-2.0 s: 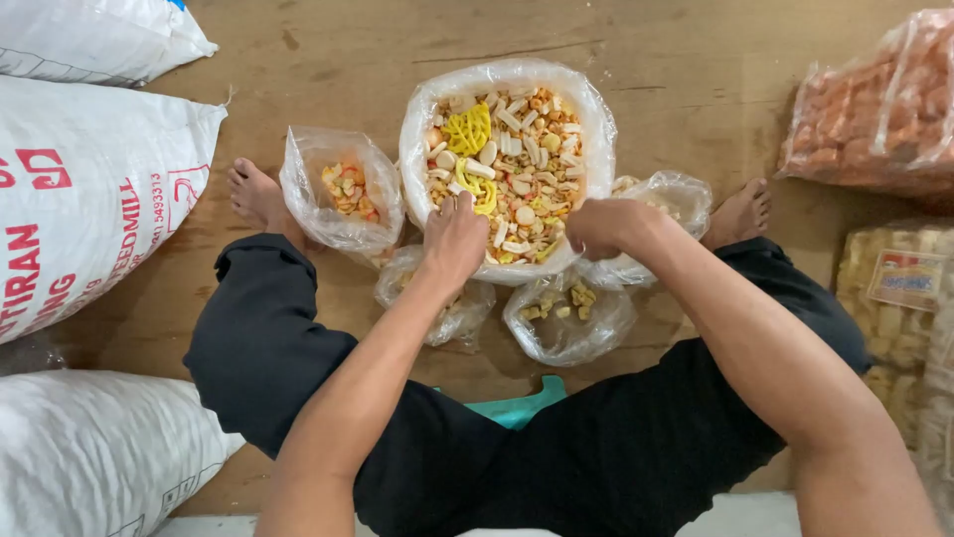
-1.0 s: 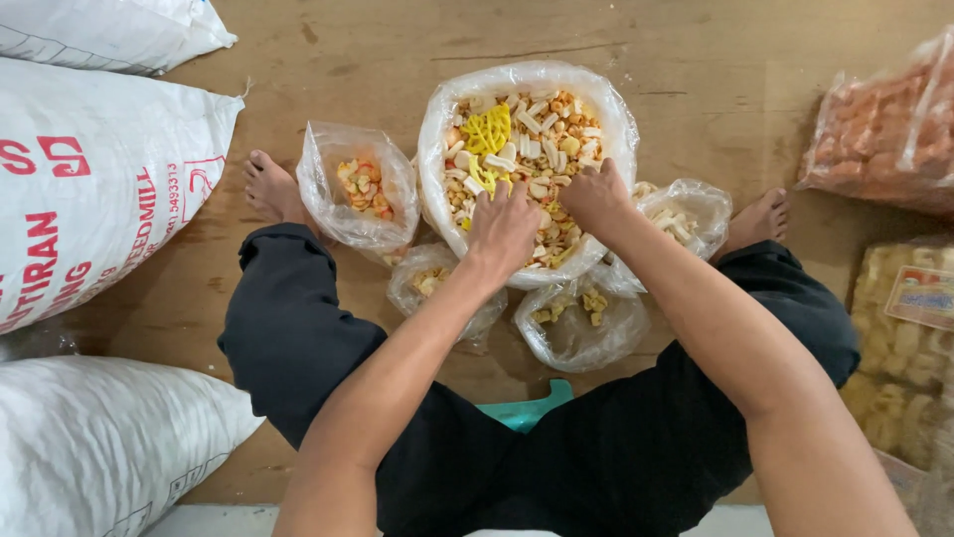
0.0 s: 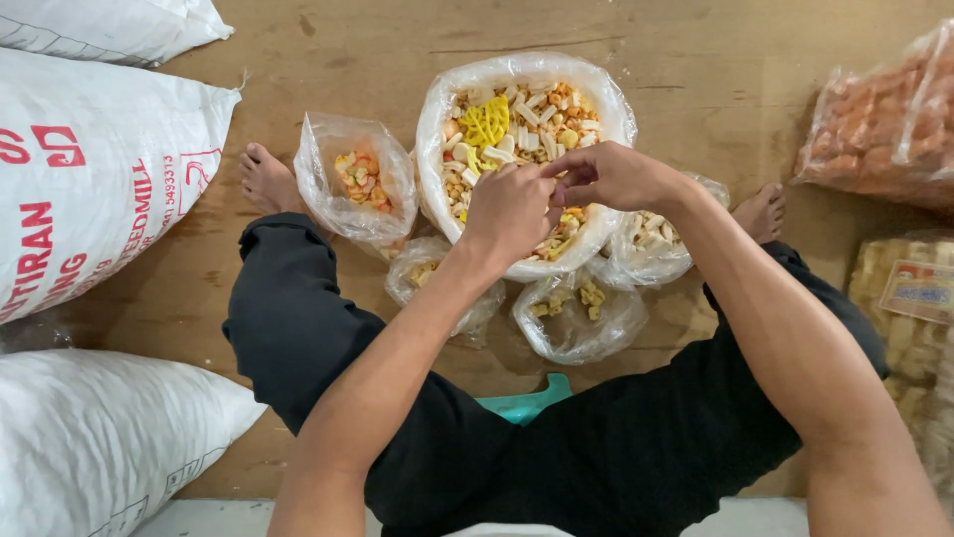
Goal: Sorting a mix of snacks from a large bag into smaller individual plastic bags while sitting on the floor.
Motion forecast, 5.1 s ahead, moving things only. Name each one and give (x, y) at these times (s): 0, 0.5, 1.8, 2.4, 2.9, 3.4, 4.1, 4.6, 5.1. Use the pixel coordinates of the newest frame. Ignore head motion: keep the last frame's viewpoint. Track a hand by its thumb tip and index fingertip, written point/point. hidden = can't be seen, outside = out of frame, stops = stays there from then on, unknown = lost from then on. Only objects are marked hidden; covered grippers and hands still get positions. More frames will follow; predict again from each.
left hand: (561, 206)/(545, 205) (535, 316)/(537, 285) (498, 245)/(500, 241) (495, 242)/(495, 244) (497, 243)/(497, 245) (513, 179)/(517, 175) (512, 184)/(514, 171) (561, 265)/(550, 241) (529, 265)/(519, 250)
right hand: (556, 203)/(542, 176) (579, 203)/(579, 205) (582, 178)/(575, 170) (550, 184)/(545, 156) (549, 184)/(543, 174) (557, 201)/(548, 191) (597, 314)/(589, 306) (599, 302)/(600, 288) (604, 185)/(599, 174)

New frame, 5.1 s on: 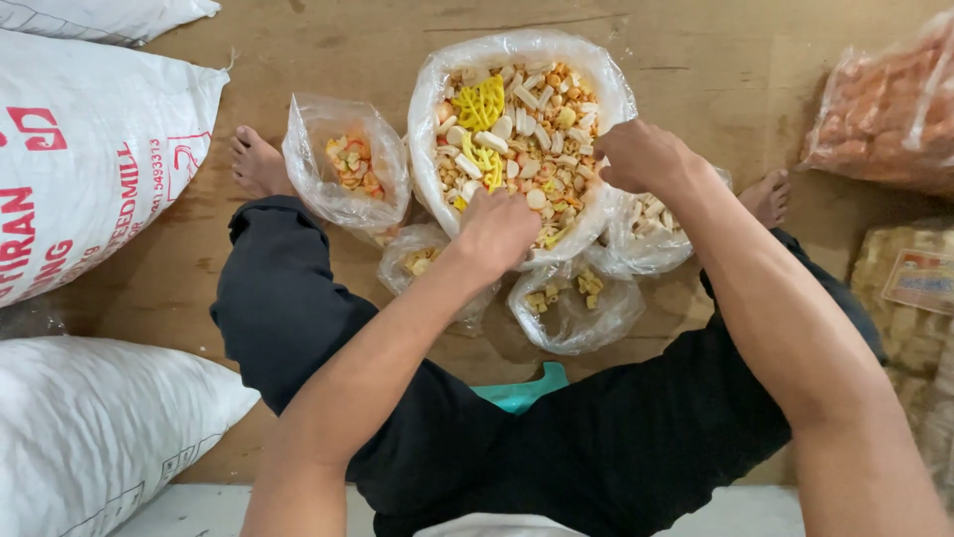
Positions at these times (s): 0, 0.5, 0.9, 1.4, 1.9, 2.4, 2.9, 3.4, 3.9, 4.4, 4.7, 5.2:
left hand: (526, 255)/(516, 239) (472, 226)/(462, 213) (471, 216)/(457, 200) (471, 225)/(456, 207) (476, 234)/(459, 207) (471, 230)/(458, 207) (471, 232)/(458, 210) (472, 235)/(460, 213) (473, 236)/(460, 213) (514, 186)/(507, 165) (523, 171)/(512, 169) (469, 261)/(464, 242)
right hand: (604, 172)/(599, 160) (564, 134)/(564, 127) (567, 142)/(574, 127) (581, 259)/(580, 240) (577, 283)/(571, 275) (576, 154)/(573, 152) (573, 152)/(563, 150) (573, 172)/(564, 149) (576, 171)/(577, 162) (534, 166)/(530, 161) (522, 166)/(515, 160) (523, 181)/(521, 162)

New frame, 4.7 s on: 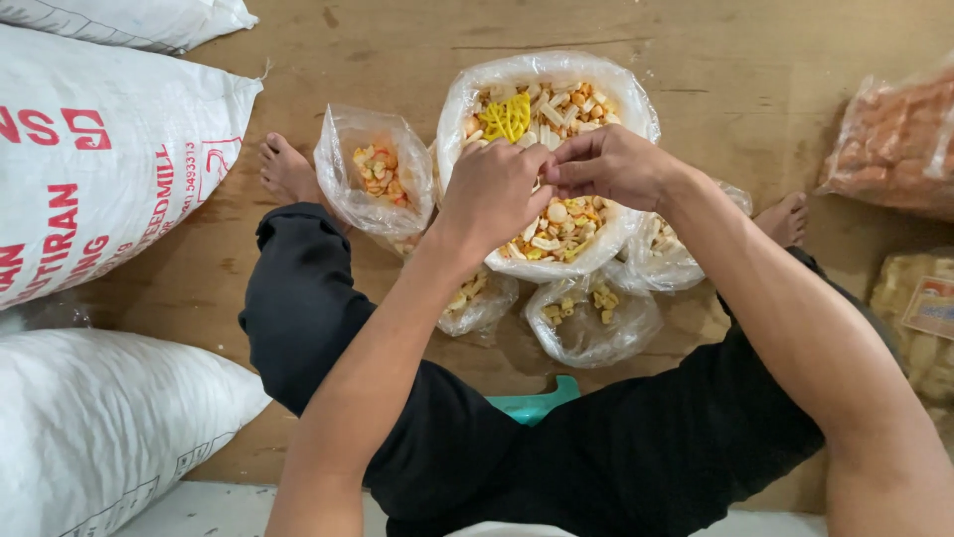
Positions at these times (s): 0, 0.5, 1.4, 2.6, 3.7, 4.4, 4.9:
left hand: (551, 183)/(541, 181) (494, 269)/(489, 250) (454, 295)/(453, 275) (485, 256)/(476, 248) (489, 262)/(481, 252) (546, 211)/(528, 193) (515, 261)/(514, 240)
right hand: (551, 178)/(544, 172) (552, 193)/(550, 175) (605, 190)/(598, 176) (552, 173)/(535, 149) (593, 168)/(596, 156) (552, 187)/(536, 168) (571, 273)/(567, 272)

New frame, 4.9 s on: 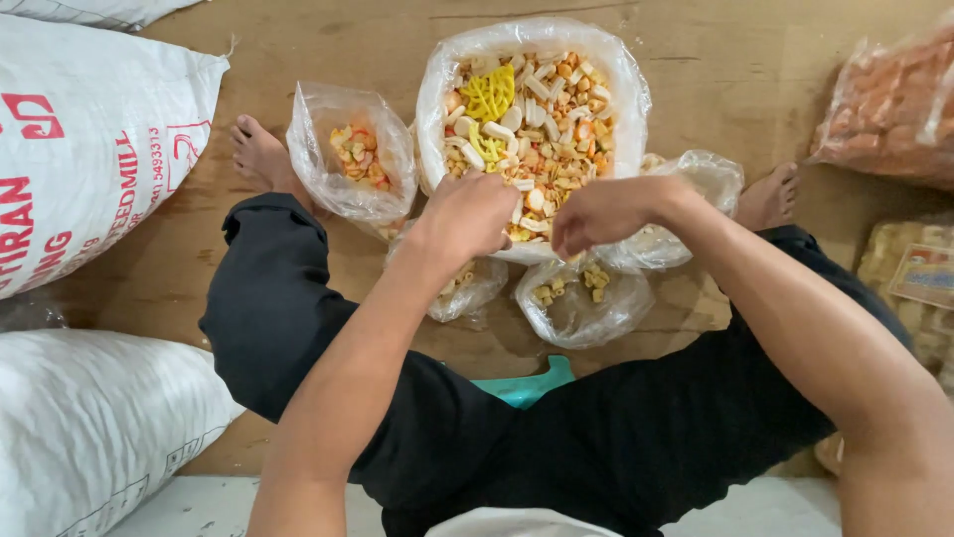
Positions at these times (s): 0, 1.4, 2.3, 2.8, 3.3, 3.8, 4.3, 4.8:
red-edged cracker: hidden hidden hidden hidden hidden hidden (514, 145) (473, 128)
left hand: (502, 241)/(501, 220) (443, 172)/(463, 174) (413, 161)/(420, 141) (524, 164)/(506, 153) (409, 154)/(409, 155) (388, 157)/(393, 171) (491, 171)/(505, 124) (466, 149)/(462, 124)
right hand: (559, 252)/(556, 252) (603, 161)/(602, 156) (600, 141)/(596, 146) (529, 163)/(528, 149) (566, 167)/(557, 148) (528, 163)/(541, 164) (512, 163)/(515, 153) (540, 130)/(541, 123)

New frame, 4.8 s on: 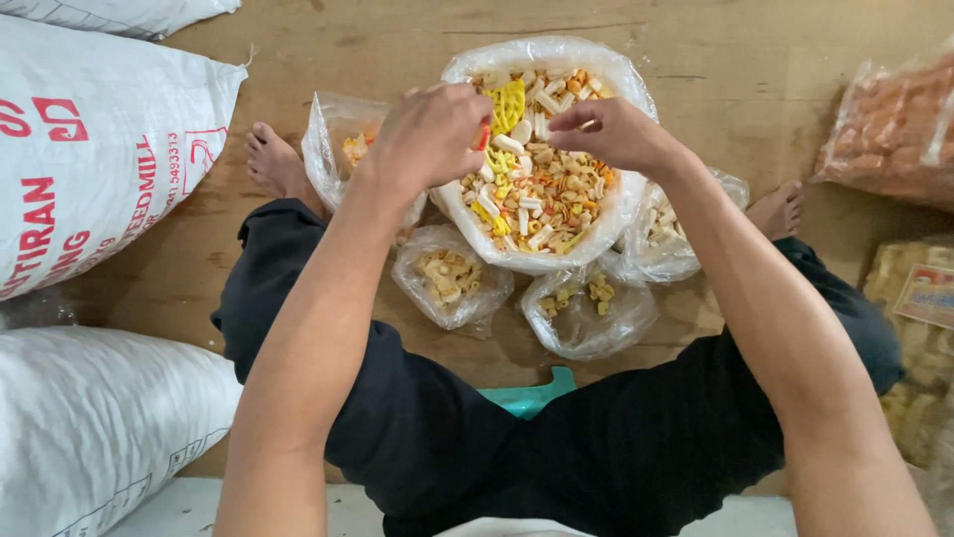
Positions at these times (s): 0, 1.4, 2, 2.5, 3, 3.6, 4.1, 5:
pale yellow cracker: hidden (536, 156) (474, 150) hidden hidden hidden hidden hidden
round cream cracker: hidden hidden hidden hidden hidden (549, 173) (540, 148) (539, 155)
left hand: (476, 158)/(472, 134) (478, 173)/(494, 131) (460, 163)/(457, 153) (424, 170)/(405, 128) (424, 166)/(405, 140) (545, 173)/(539, 161) (545, 136)/(532, 142) (550, 179)/(541, 141)
right hand: (548, 141)/(548, 134) (540, 165)/(542, 161) (557, 157)/(558, 152) (601, 188)/(611, 195) (603, 186)/(612, 182) (559, 166)/(560, 169) (546, 143)/(541, 127) (544, 149)/(547, 134)

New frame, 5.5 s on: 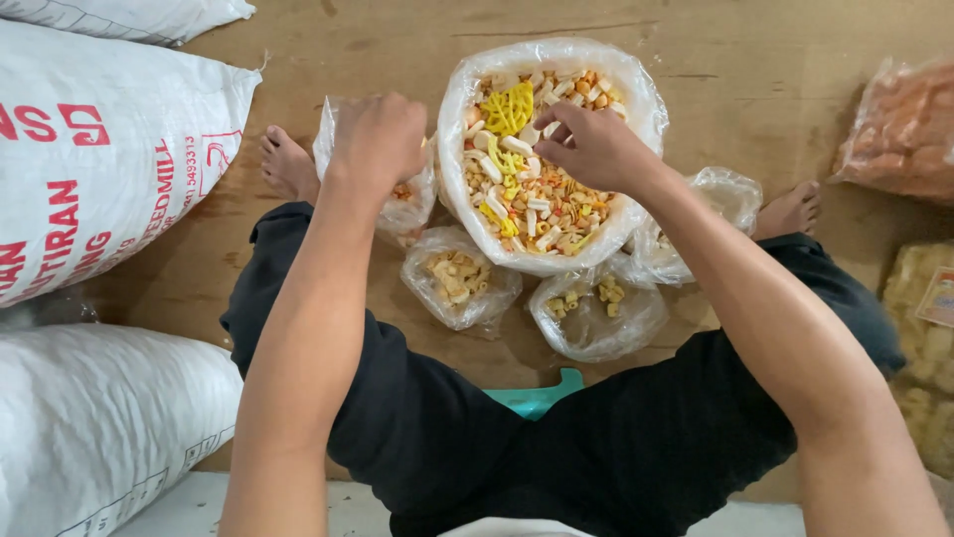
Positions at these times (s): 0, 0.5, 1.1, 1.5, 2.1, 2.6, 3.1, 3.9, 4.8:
left hand: (404, 140)/(398, 152) (404, 167)/(401, 151) (479, 170)/(486, 156) (569, 211)/(570, 184) (470, 185)/(457, 181) (403, 163)/(383, 144) (515, 236)/(515, 216) (529, 215)/(533, 215) (587, 233)/(575, 223)
right hand: (536, 145)/(537, 131) (562, 178)/(556, 172) (562, 183)/(559, 168) (574, 212)/(576, 193) (585, 227)/(577, 214) (562, 243)/(544, 235) (580, 232)/(574, 227) (702, 203)/(709, 200) (605, 239)/(605, 215)

